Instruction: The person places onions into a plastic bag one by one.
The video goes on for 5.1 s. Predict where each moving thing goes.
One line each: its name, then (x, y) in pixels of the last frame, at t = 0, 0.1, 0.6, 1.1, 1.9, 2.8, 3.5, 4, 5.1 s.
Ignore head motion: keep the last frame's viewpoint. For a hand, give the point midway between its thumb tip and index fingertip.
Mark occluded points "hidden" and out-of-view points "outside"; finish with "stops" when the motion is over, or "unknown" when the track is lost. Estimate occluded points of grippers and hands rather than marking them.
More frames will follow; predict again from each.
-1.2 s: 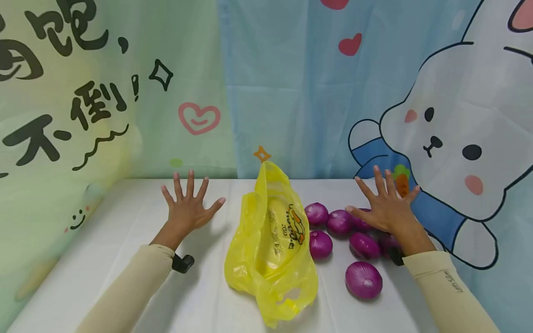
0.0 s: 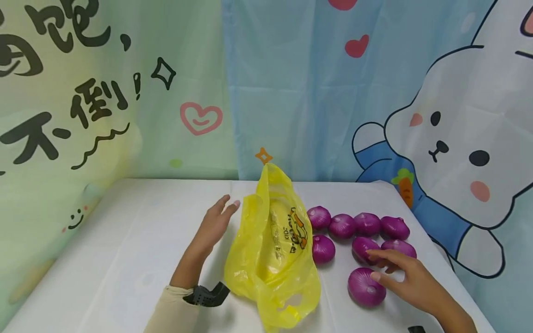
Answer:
purple onion: (366, 287) (366, 287) (365, 286) (365, 290) (354, 249) (319, 211) (296, 204) (284, 214) (276, 239)
left hand: (241, 196) (250, 201) (265, 219) (266, 228) (262, 222) (264, 221) (266, 226) (265, 226) (264, 222)
right hand: (371, 258) (369, 262) (363, 274) (359, 280) (355, 239) (325, 200) (308, 193) (294, 201) (278, 227)

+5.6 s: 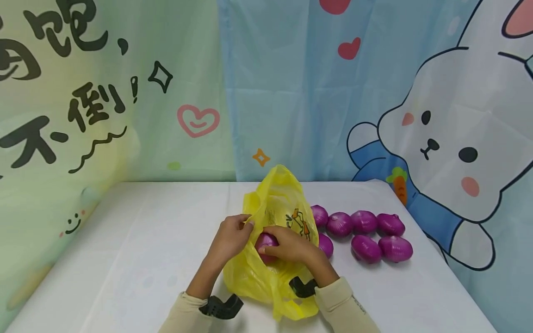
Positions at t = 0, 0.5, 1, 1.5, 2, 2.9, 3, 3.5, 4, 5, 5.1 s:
yellow plastic bag: (272, 254) (272, 245) stops
purple onion: (326, 246) (326, 246) (326, 246) (326, 246) (326, 246) (327, 255) (327, 254) (324, 245) (324, 222) (305, 207) (299, 205)
left hand: (261, 217) (249, 219) (246, 215) (248, 215) (248, 216) (248, 218) (248, 218) (249, 218) (249, 219) stops
right hand: (266, 242) (276, 226) (319, 203) (326, 220) (325, 229) (317, 247) (317, 247) (316, 235) (321, 213) (310, 197) (305, 197)

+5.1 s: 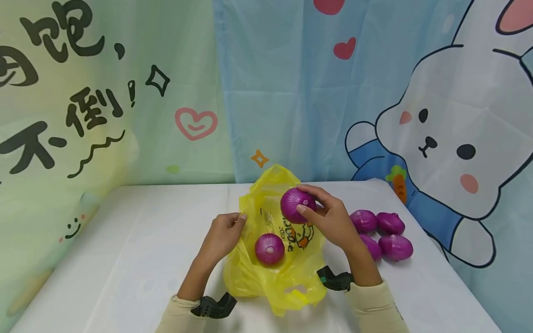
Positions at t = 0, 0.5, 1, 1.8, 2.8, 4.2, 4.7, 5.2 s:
purple onion: (297, 205) (285, 215) (278, 225) (279, 235) (272, 238) stops
purple onion: (320, 213) (320, 213) (320, 213) (320, 213) (320, 213) hidden (318, 208) (303, 195)
right hand: (304, 197) (288, 207) (280, 216) (280, 226) (287, 215) unknown

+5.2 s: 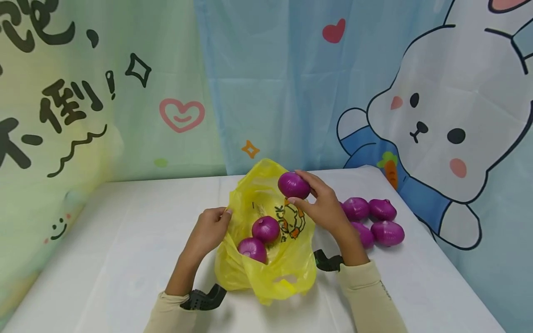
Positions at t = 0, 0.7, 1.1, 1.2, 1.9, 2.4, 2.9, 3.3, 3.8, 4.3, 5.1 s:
purple onion: (294, 185) (276, 208) (277, 211) (279, 211) (279, 218) stops
purple onion: (362, 235) (362, 235) (362, 235) (362, 235) (362, 235) (362, 235) (362, 235) (362, 235) (356, 233) (346, 215) (309, 196)
right hand: (299, 185) (280, 205) (281, 206) (282, 206) (282, 211) (299, 198) (340, 205) (356, 219) (352, 229) (345, 211) (313, 190)

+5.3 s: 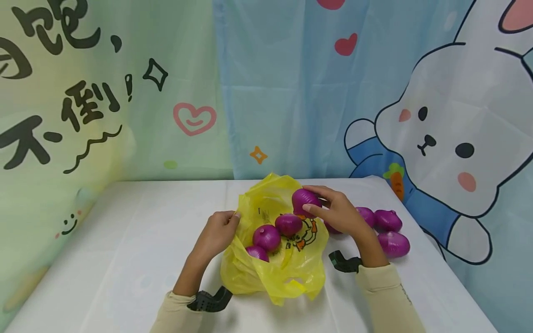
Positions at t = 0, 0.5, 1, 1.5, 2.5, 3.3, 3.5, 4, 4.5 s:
purple onion: (306, 203) (285, 209) (269, 214) (268, 222) stops
purple onion: (338, 220) (338, 220) (338, 220) (338, 220) (338, 220) (338, 220) (337, 219) (335, 219) (334, 205)
right hand: (309, 197) (287, 203) (270, 209) (267, 221) (312, 204) (342, 210) (337, 214) (335, 217) (335, 204)

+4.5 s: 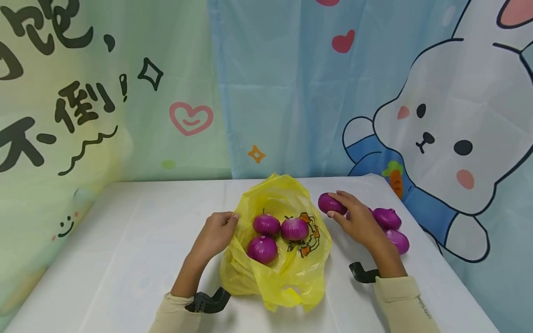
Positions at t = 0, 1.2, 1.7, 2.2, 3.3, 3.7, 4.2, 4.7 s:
purple onion: (332, 204) (291, 200) (281, 210) (279, 212) stops
right hand: (333, 203) (295, 199) (284, 209) (282, 209) (310, 204) (335, 207) (367, 212) (381, 220)

